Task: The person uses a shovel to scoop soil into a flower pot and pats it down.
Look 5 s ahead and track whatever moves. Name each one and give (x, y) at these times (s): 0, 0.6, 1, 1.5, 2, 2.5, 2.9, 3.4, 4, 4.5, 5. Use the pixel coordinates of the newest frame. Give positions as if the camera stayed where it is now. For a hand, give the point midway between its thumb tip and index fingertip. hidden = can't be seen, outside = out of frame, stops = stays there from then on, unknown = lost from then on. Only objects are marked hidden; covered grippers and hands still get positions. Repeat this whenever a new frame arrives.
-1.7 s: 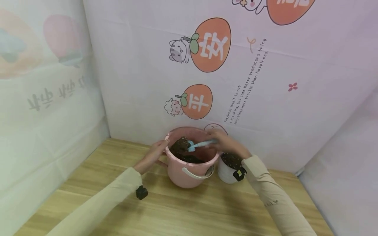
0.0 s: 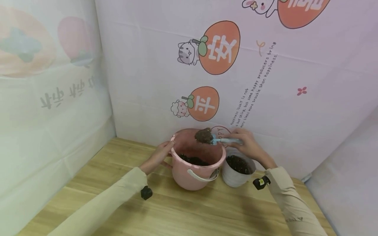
small light blue shovel: (216, 140) (228, 140) (238, 141) (248, 146) (255, 156) (255, 153) (256, 152) (257, 151) (255, 149) (252, 149) (250, 156)
right hand: (229, 143) (243, 143) (252, 144) (263, 150) (270, 157) (268, 153) (271, 150) (273, 149) (273, 148) (268, 149) (265, 158)

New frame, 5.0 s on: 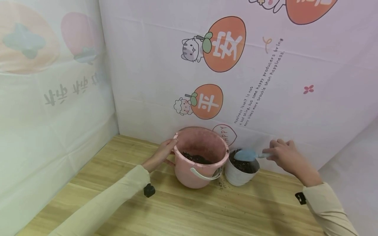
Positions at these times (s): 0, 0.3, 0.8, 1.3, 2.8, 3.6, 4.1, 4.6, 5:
small light blue shovel: (253, 155) (256, 159) (261, 161) (258, 159) (256, 162) (258, 162) (257, 165) stops
right hand: (269, 157) (272, 163) (276, 162) (272, 161) (271, 163) (272, 164) (274, 166) (277, 170) (274, 167)

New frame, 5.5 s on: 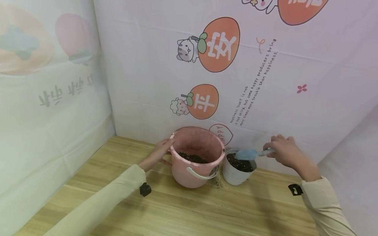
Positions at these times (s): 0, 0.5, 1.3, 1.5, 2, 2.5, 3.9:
small light blue shovel: (253, 154) (247, 139) (222, 137) (215, 141) (208, 142) (202, 150) (194, 158)
right hand: (269, 154) (264, 142) (238, 139) (232, 140) (226, 137) (216, 142) (200, 147)

